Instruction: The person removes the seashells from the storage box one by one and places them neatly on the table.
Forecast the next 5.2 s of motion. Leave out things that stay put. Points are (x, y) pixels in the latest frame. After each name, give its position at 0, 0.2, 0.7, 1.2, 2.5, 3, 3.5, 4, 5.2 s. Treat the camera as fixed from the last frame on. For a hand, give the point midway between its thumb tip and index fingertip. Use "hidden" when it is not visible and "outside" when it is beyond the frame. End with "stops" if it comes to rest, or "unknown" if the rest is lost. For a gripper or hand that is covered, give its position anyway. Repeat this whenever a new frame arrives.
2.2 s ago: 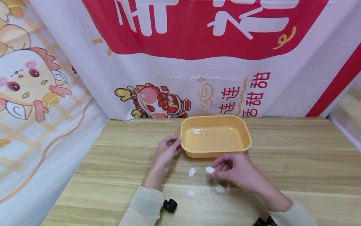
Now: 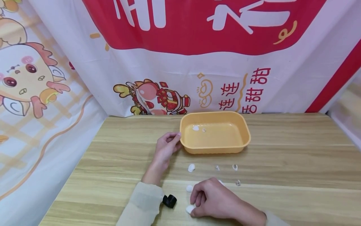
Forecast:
small beige conch shell: (204, 130) (204, 130) (204, 130) (204, 130) (204, 131) (203, 131) (204, 131) (203, 131) (223, 136)
right hand: (189, 210) (191, 207) (205, 183) (214, 152) (202, 130) (201, 130) (201, 130) (200, 130) (221, 136)

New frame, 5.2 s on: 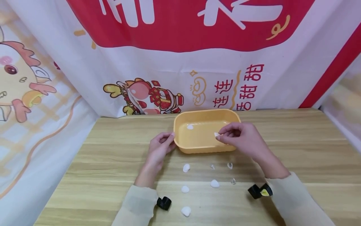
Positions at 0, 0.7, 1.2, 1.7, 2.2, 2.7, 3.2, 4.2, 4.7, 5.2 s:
small beige conch shell: (217, 135) (216, 156) (214, 168) (217, 186) (219, 202) stops
right hand: (215, 135) (215, 156) (213, 169) (215, 187) (216, 202) (217, 204) (217, 203) (203, 145) (192, 129) (188, 127)

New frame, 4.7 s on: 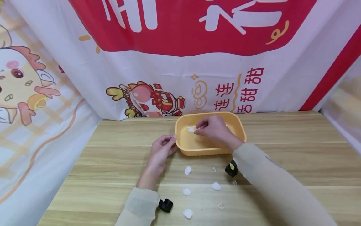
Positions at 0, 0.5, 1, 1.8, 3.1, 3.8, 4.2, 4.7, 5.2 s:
small white clam shell: (192, 130) (192, 130) (191, 129) (190, 130) (189, 129) (197, 127) (202, 135) (220, 158) (230, 187)
right hand: (194, 131) (190, 129) (189, 131) (188, 132) (187, 129) (196, 127) (203, 135) (220, 158) (230, 187)

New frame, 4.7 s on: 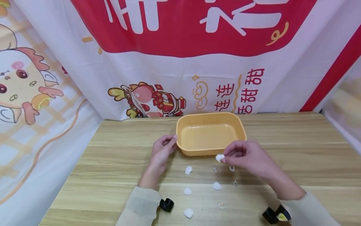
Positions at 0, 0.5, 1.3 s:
small white clam shell: (220, 158) (230, 186) (241, 205)
right hand: (220, 158) (230, 187) (239, 204)

